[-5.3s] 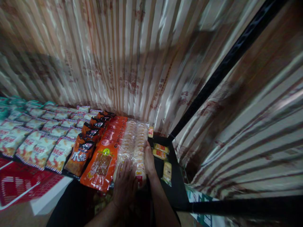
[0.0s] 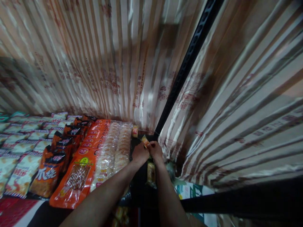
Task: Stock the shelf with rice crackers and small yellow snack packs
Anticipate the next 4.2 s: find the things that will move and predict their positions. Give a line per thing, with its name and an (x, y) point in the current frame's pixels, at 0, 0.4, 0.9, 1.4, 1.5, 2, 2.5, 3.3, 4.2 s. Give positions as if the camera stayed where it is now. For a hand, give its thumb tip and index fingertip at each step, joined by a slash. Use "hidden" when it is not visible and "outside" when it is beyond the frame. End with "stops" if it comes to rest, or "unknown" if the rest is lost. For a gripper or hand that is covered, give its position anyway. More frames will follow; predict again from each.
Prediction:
small yellow snack pack: (146, 142) (145, 137) (144, 135) (145, 132) (144, 132) (142, 131) (141, 131) stops
small yellow snack pack: (144, 154) (144, 154) (144, 154) (144, 154) (144, 154) (144, 154) (144, 154) (144, 154) (139, 150)
left hand: (147, 148)/(147, 146) (146, 145)/(147, 143) (145, 140)/(146, 141) (145, 139)/(146, 140) (145, 139)/(146, 139) (143, 139)/(146, 138) (144, 139)/(146, 136) (140, 144)/(143, 140) (145, 161)/(144, 152)
right hand: (149, 144)/(149, 144) (148, 140)/(148, 141) (147, 139)/(147, 141) (146, 138)/(146, 139) (146, 138)/(146, 139) (145, 137)/(144, 137) (144, 137)/(143, 137) (148, 139)/(146, 139) (146, 151)/(143, 150)

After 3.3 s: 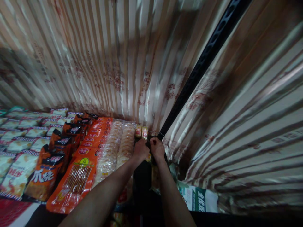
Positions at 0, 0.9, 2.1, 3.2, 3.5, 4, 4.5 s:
small yellow snack pack: (149, 158) (143, 153) (150, 164) (150, 154) (152, 151) (155, 143) (154, 139)
left hand: (145, 146)/(147, 142) (150, 165)/(148, 155) (146, 163)/(147, 157) (148, 159)/(146, 154) (152, 157)/(150, 154) (153, 149)/(153, 146) (152, 143)/(153, 142)
right hand: (152, 141)/(150, 141) (150, 153)/(147, 152) (152, 157)/(147, 156) (152, 161)/(151, 156) (154, 158)/(153, 153) (156, 149)/(155, 145) (156, 144)/(154, 140)

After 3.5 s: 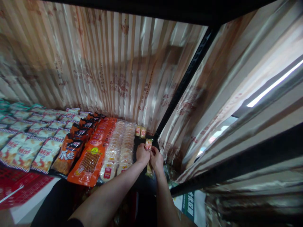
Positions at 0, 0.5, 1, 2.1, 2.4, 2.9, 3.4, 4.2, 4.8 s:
small yellow snack pack: (149, 145) (151, 140) (151, 138) (150, 134) stops
small yellow snack pack: (149, 170) (149, 170) (149, 170) (149, 170) (149, 170) (149, 170) (149, 170) (150, 166) (151, 163)
left hand: (148, 149)/(147, 147) (150, 144)/(150, 143) (149, 140)/(150, 140) (147, 138)/(149, 137) (148, 139)/(149, 137) (149, 139)/(151, 139) (149, 140)/(150, 139) (151, 155)/(152, 154) (151, 165)/(151, 163)
right hand: (150, 149)/(149, 147) (152, 144)/(151, 142) (152, 141)/(151, 139) (151, 138)/(150, 137) (151, 138)/(151, 137) (150, 139)/(150, 137) (151, 139)/(150, 138) (155, 154)/(153, 152) (153, 166)/(152, 162)

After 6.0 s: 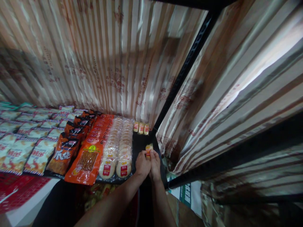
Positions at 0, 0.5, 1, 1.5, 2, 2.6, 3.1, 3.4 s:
small yellow snack pack: (149, 151) (148, 147) (150, 141) (153, 137) (154, 134) (154, 132) (153, 130) (152, 129)
left hand: (147, 156)/(148, 154) (146, 150)/(147, 148) (147, 145)/(150, 144) (150, 141)/(153, 138) (152, 137)/(154, 134) (152, 134)/(153, 133) stops
right hand: (152, 150)/(150, 151) (149, 147)/(149, 146) (151, 143)/(152, 141) (154, 139)/(155, 136) (153, 138)/(157, 134) (151, 136)/(156, 132) (152, 136)/(155, 131) (152, 136)/(154, 130)

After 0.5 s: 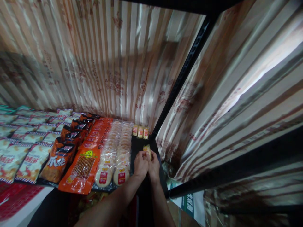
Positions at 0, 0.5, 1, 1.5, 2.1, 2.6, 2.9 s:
small yellow snack pack: (147, 152) (149, 146) (153, 141) (154, 138) (154, 136) (153, 133) (152, 133)
left hand: (145, 156)/(147, 153) (146, 150)/(149, 148) (149, 145)/(153, 143) (151, 141)/(153, 138) (152, 139)/(153, 137) stops
right hand: (148, 152)/(149, 151) (151, 148)/(152, 146) (154, 144)/(155, 140) (152, 142)/(157, 138) (151, 140)/(155, 136) (151, 140)/(155, 135) (152, 140)/(154, 134)

